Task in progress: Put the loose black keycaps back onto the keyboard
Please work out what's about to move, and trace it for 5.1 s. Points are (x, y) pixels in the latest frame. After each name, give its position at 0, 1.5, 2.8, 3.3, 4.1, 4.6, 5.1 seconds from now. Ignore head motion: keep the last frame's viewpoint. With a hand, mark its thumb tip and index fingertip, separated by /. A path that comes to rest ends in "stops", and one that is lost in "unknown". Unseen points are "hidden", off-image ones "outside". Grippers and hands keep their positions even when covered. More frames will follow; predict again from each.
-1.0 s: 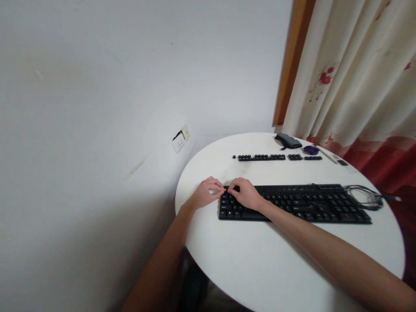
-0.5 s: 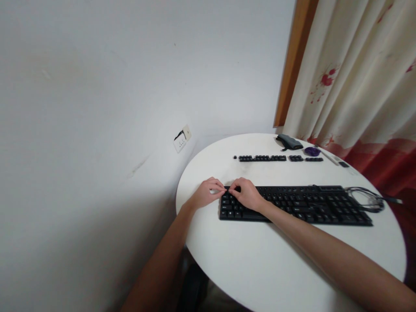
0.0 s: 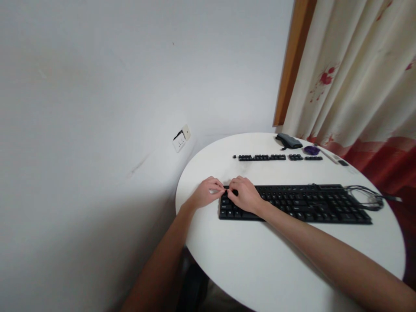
black keycap: (240, 159) (240, 159) (240, 159) (240, 159) (237, 165) (237, 174) (237, 188)
black keycap: (244, 159) (244, 159) (244, 159) (244, 159) (242, 167) (239, 188) (238, 190)
left hand: (225, 192)/(225, 195) (225, 190)/(227, 194) (237, 163)/(238, 165) (238, 165)/(241, 156) (236, 165)/(239, 165) (232, 178)/(234, 174) (235, 193)/(237, 191)
right hand: (228, 191)/(231, 196) (236, 190)/(228, 194) (237, 186)/(231, 188) (247, 165)/(244, 157) (243, 169)/(242, 170) (238, 190)/(238, 191) (237, 193)/(238, 194)

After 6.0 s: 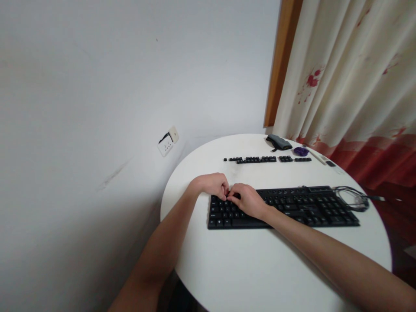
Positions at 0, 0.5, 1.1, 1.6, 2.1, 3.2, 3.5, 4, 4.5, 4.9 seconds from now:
left hand: (225, 200)/(226, 198) (225, 203)/(226, 198) (224, 204)/(224, 196) (224, 204)/(224, 195) (224, 205)/(224, 195) (225, 197)/(223, 193) (226, 199)/(224, 193) (232, 173)/(231, 173) (235, 172)/(236, 161) (236, 168)/(239, 159)
right hand: (229, 199)/(230, 200) (229, 199)/(230, 200) (228, 196)/(229, 199) (229, 199)/(230, 203) (228, 201)/(229, 202) (230, 194)/(232, 202) (228, 197)/(230, 203) (244, 187)/(243, 190) (243, 187)/(244, 191) (245, 172)/(243, 166)

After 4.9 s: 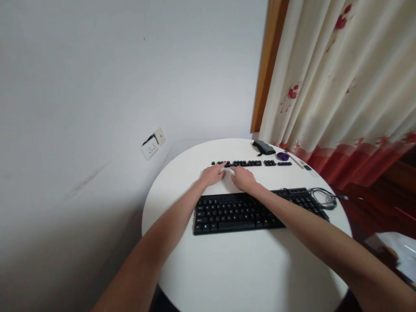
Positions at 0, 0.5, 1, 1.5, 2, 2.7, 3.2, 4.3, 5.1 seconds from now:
black keycap: (226, 166) (225, 169) (219, 174) (223, 198) (222, 200) stops
black keycap: (229, 166) (230, 167) (227, 174) (228, 197) (227, 200) stops
left hand: (224, 173)/(227, 163) (225, 172)/(227, 169) (221, 177)/(222, 177) (222, 198)/(222, 197) (222, 202)/(223, 200) (224, 203)/(226, 204) (222, 203)/(224, 206) (223, 201)/(223, 203) (224, 217)/(227, 189)
right hand: (233, 176)/(230, 170) (230, 167)/(231, 169) (227, 176)/(227, 176) (228, 197)/(228, 199) (228, 201)/(225, 201) (228, 202)/(226, 203) (227, 203)/(226, 206) (235, 203)/(226, 204) (241, 194)/(233, 195)

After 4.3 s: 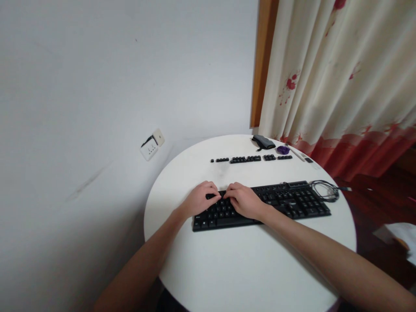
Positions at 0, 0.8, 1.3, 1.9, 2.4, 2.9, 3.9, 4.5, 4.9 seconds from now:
black keyboard: (261, 205) (261, 205) (259, 206) (253, 205) stops
black keycap: (231, 162) (231, 162) (231, 162) (231, 162) (231, 162) (231, 162) (227, 173) (224, 192) (224, 193)
black keycap: (235, 162) (235, 162) (235, 162) (235, 162) (235, 162) (237, 162) (233, 171) (228, 191) (227, 193)
left hand: (220, 197)/(221, 199) (222, 213)/(224, 186) (216, 233)/(224, 188) (216, 225)/(220, 189) (226, 162)/(229, 161) (229, 165)/(231, 159) (228, 175)/(228, 173) (222, 194)/(224, 193) (223, 195)/(225, 194)
right hand: (232, 198)/(224, 200) (239, 189)/(231, 191) (241, 186)/(235, 188) (240, 187)/(233, 190) (243, 184)/(237, 185) (242, 166)/(238, 159) (233, 172)/(233, 172) (228, 195)/(229, 196) (228, 196)/(228, 196)

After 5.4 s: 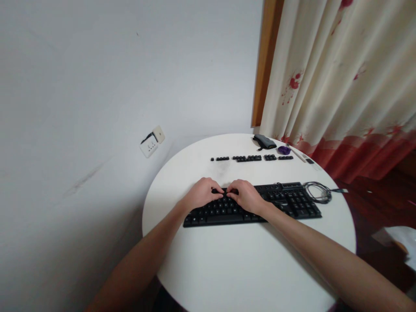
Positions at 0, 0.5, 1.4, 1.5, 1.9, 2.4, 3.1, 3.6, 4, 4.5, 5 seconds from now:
left hand: (222, 196)/(225, 194) (222, 195)/(226, 197) (211, 195)/(223, 202) (211, 195)/(223, 201) (212, 190)/(224, 196) (214, 190)/(224, 197) (215, 189)/(223, 197) (214, 184)/(222, 190) (213, 181)/(221, 185) (237, 161)/(239, 159) (239, 161)/(239, 161)
right hand: (228, 195)/(227, 195) (232, 196)/(226, 197) (235, 194)/(226, 198) (235, 194)/(227, 198) (235, 193)/(228, 197) (236, 193)/(226, 197) (238, 191)/(229, 194) (241, 187)/(232, 190) (243, 186)/(236, 189) (256, 175)/(250, 177) (248, 160)/(244, 160)

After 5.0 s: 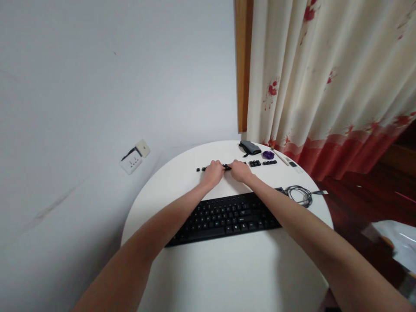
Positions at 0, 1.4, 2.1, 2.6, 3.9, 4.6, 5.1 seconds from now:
black keycap: (226, 168) (216, 203) (217, 206) stops
black keycap: (229, 168) (219, 202) (219, 205) stops
left hand: (224, 171)/(225, 170) (214, 206)/(218, 204) (216, 208)/(220, 207) (209, 206)/(219, 209) (213, 208)/(223, 208) (214, 186)/(220, 183) (230, 171)/(233, 168)
right hand: (232, 169)/(230, 168) (221, 204)/(219, 204) (222, 206)/(218, 206) (223, 207)/(221, 209) (228, 192)/(227, 195) (237, 181)/(234, 177) (239, 171)/(235, 167)

